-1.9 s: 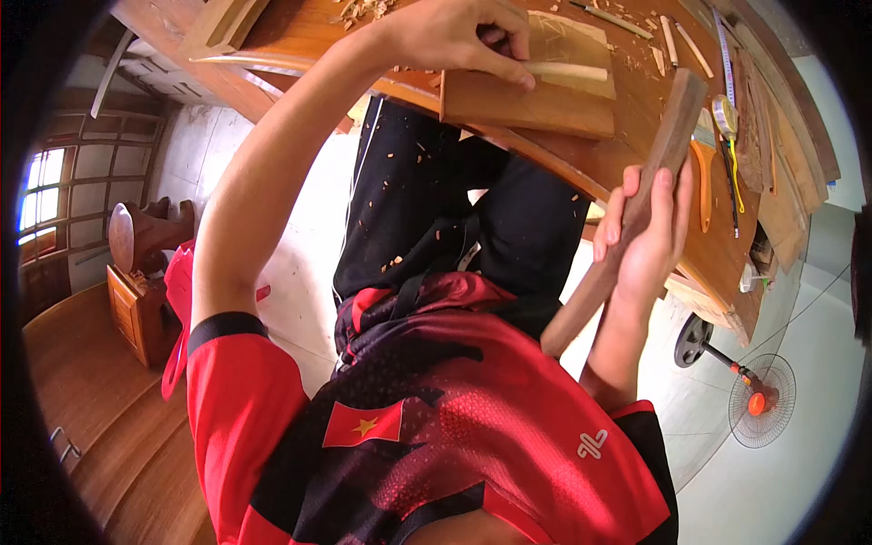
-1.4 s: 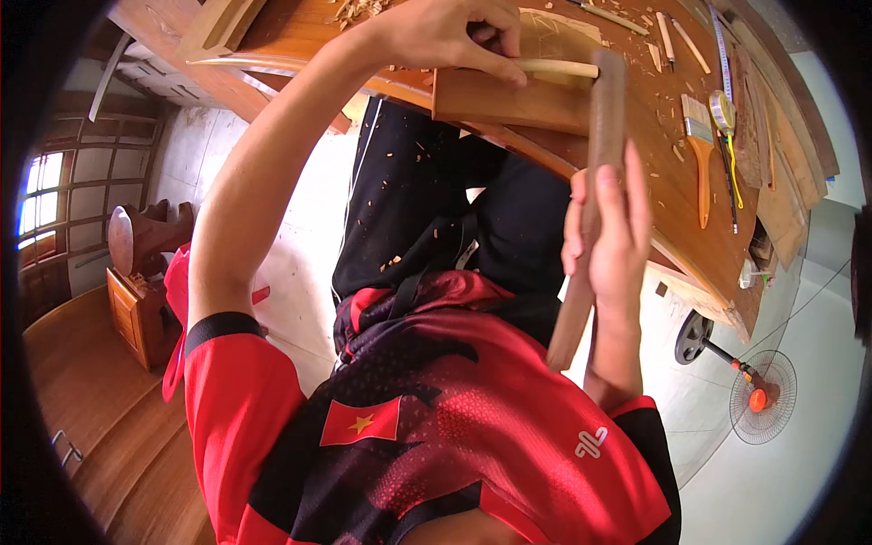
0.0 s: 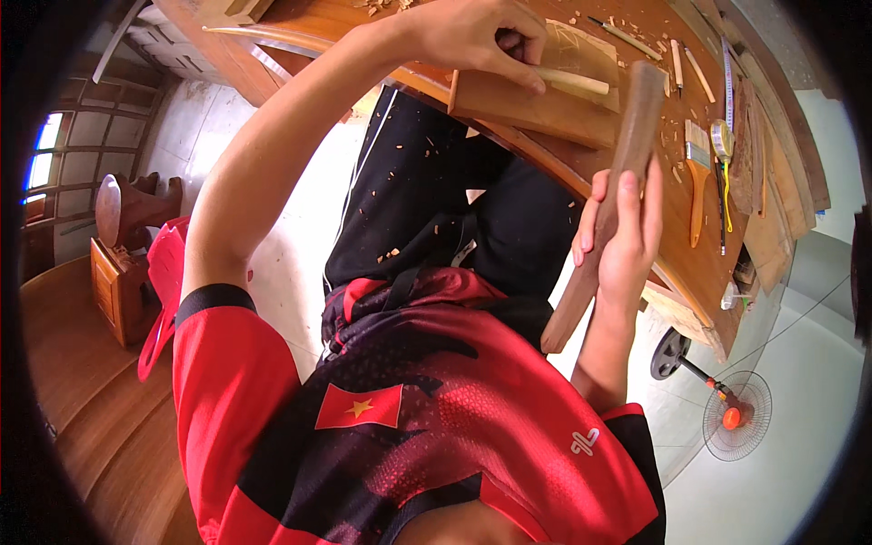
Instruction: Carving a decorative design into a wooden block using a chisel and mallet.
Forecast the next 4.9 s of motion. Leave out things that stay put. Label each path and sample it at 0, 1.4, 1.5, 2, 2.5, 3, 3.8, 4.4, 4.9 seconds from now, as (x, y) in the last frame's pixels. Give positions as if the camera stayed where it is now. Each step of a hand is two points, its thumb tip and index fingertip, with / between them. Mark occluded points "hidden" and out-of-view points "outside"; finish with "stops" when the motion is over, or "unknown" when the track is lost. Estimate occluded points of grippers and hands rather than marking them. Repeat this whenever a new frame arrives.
chisel with pale wooden handle: (553, 76) (440, 43) (444, 68) (443, 56) (458, 27) (390, 5) outside outside outside
long dark wooden mallet stick: (616, 207) (667, 116) (666, 115) (663, 122) (659, 123) (656, 122) (660, 124) (667, 119) (667, 116)
carved wooden block with drum design: (541, 89) (541, 89) (541, 89) (541, 89) (541, 89) (541, 89) (567, 23) (621, 26) (621, 26)
left hand: (535, 86)/(519, 60) (441, 73)/(444, 46) (439, 79)/(442, 54) (454, 80)/(435, 60) (453, 67)/(449, 43) (390, 33)/(398, 50) (494, 3)/outside outside outside
right hand: (629, 173)/(635, 137) (677, 79)/(662, 57) (674, 79)/(660, 57) (669, 81)/(657, 58) (663, 81)/(648, 59) (659, 82)/(641, 61) (651, 85)/(637, 69) (645, 93)/(641, 67) (652, 95)/(643, 70)

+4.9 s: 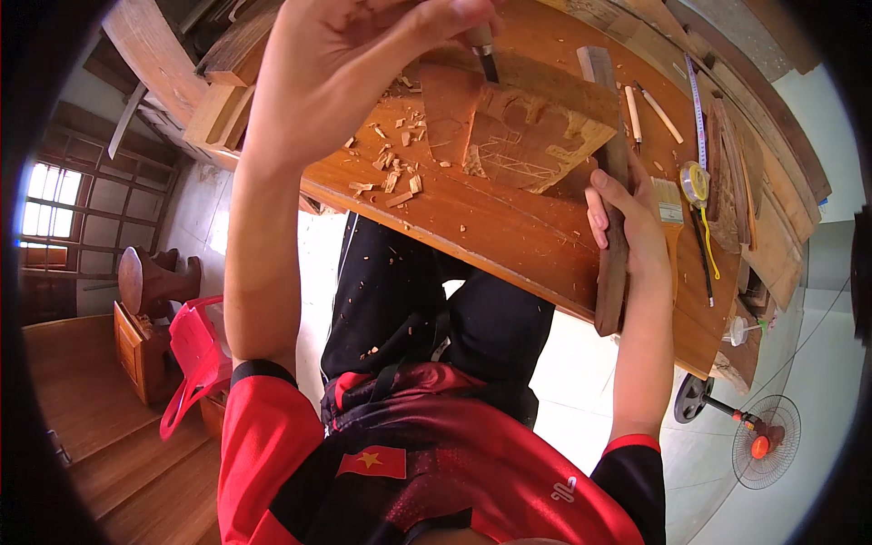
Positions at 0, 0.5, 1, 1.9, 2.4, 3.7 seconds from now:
chisel with pale wooden handle: (482, 38) (490, 41) (495, 5) (513, 14) (519, 18) (497, 29)
long dark wooden mallet stick: (614, 188) (616, 188) (729, 135) (829, 132) hidden (801, 158)
left hand: (472, 2)/outside (488, 19)/outside (496, 31)/(487, 11) (523, 41)/(505, 24) (529, 35)/(516, 21) (515, 42)/(504, 26)
right hand: (590, 173)/(587, 140) (595, 169)/(591, 139) (726, 165)/(723, 108) unknown

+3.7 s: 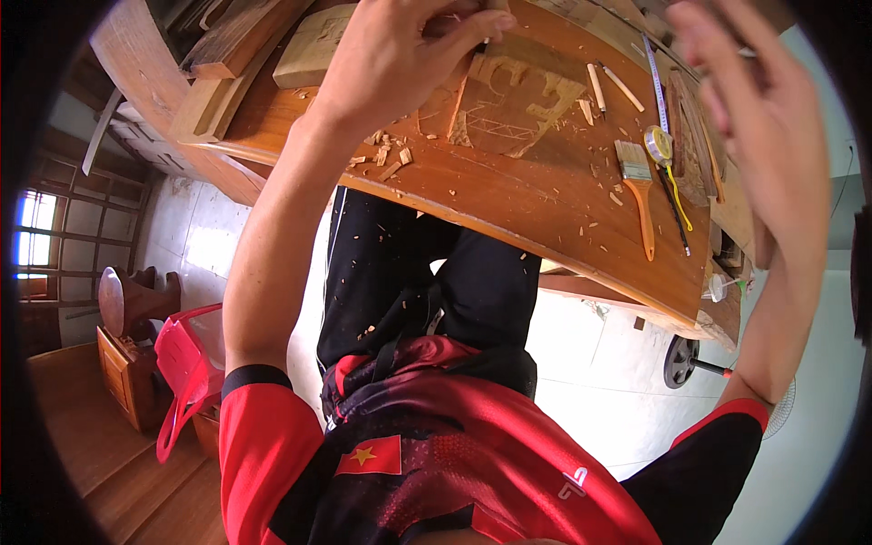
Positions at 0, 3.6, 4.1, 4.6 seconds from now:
chisel with pale wooden handle: (496, 8) outside (516, 5) outside
long dark wooden mallet stick: (747, 89) (795, 92) (770, 93) (792, 123)

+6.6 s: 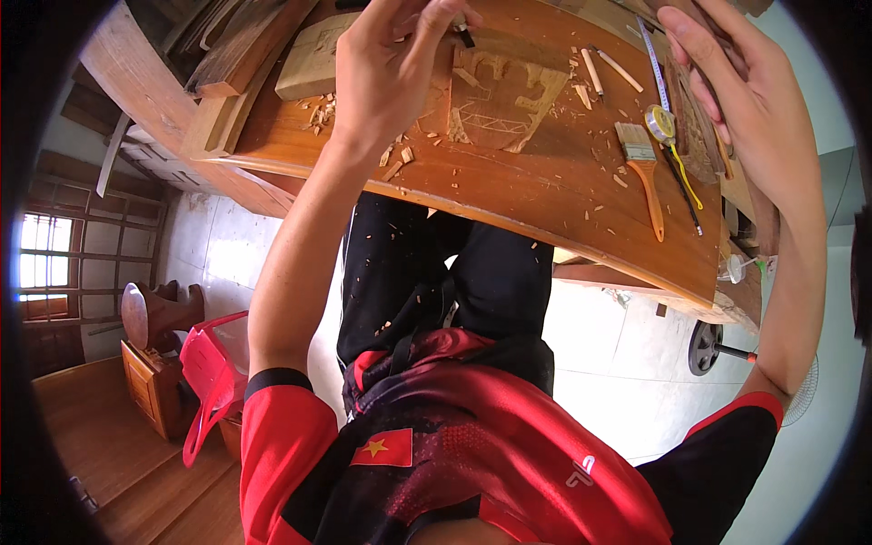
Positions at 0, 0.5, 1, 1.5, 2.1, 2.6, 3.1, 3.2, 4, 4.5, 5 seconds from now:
chisel with pale wooden handle: (459, 26) (494, 9) (490, 6) (489, 9) (495, 13) (481, 14) (470, 15) (465, 29) (461, 83) (467, 95) (454, 70)
long dark wooden mallet stick: (722, 68) (803, 114) (777, 85) (754, 74) (767, 122) (733, 91) (721, 131) (722, 133) (589, 61) (580, 43) (568, 27)
carved wooden block with drum design: (497, 93) (497, 93) (497, 93) (497, 93) (497, 93) (497, 93) (497, 93) (497, 93) (495, 92) (486, 81) (485, 79)
left hand: outside/(450, 2) (502, 15)/outside (492, 24)/(481, 7) (486, 32)/(485, 13) (491, 32)/(484, 13) (481, 33)/(474, 14) (480, 18)/(473, 8) (477, 8)/outside (471, 86)/(466, 76) (453, 102)/(460, 93) (449, 87)/(449, 71)
right hand: (667, 19)/outside (807, 133)/(796, 88) (736, 50)/outside unknown

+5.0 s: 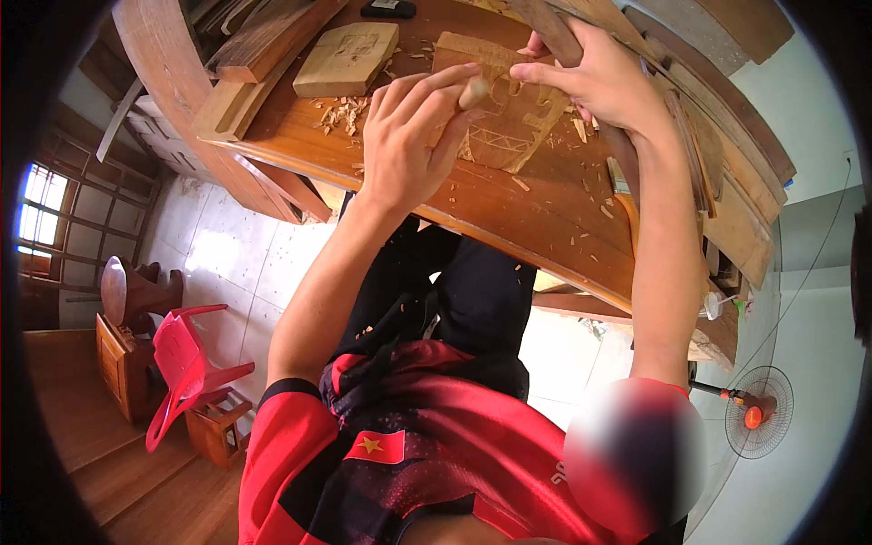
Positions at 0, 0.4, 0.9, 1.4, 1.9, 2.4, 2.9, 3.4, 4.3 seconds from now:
chisel with pale wooden handle: (471, 94) (464, 133) (398, 63) (484, 9) (491, 24) (496, 29) (500, 34) (506, 41) (503, 33)
long dark wooden mallet stick: (579, 68) (561, 59) (555, 51) (567, 52) (569, 53) (571, 55) (597, 68) (587, 75) (626, 50)
left hand: (464, 109)/(466, 94) (458, 126)/(458, 114) (430, 94)/(430, 66) (484, 35)/(487, 18) (498, 30)/(487, 18) (513, 32)/(497, 5) (533, 49)/(521, 16) (491, 52)/(492, 31) (491, 50)/(490, 34)
right hand: (510, 74)/(537, 54) (513, 86)/(532, 63) (510, 80)/(528, 57) (516, 80)/(530, 60) (525, 78)/(532, 68) (517, 70)/(525, 48) outside outside outside

